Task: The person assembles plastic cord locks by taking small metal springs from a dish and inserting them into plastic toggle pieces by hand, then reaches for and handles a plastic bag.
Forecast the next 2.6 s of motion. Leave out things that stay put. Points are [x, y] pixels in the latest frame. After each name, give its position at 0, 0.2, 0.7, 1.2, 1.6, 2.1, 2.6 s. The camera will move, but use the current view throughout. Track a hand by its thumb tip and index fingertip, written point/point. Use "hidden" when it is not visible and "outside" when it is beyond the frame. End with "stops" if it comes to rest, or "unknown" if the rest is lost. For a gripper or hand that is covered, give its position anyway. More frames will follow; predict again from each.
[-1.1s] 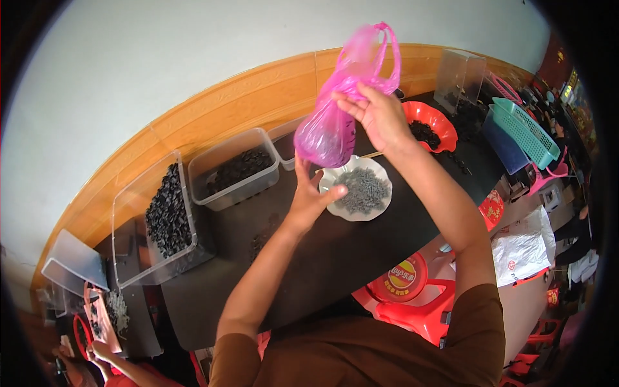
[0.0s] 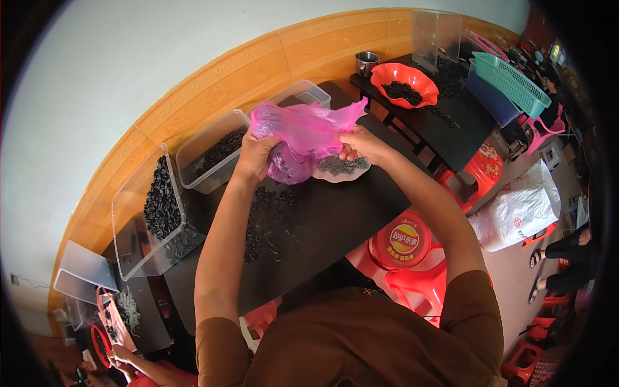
pink plastic bag: [300, 137] [301, 135] [298, 133] [288, 135] [291, 138] [304, 134] [305, 124]
left hand: [283, 133]/[278, 116] [285, 128]/[283, 114] [279, 124]/[280, 112] [281, 116]/[281, 106] [295, 126]/[288, 106] [304, 164]/[270, 132] [293, 147]/[287, 136]
right hand: [334, 133]/[333, 139] [340, 139]/[345, 141] [322, 109]/[319, 66] [282, 159]/[280, 88] [279, 150]/[278, 103] [293, 128]/[286, 109] [294, 114]/[287, 104]

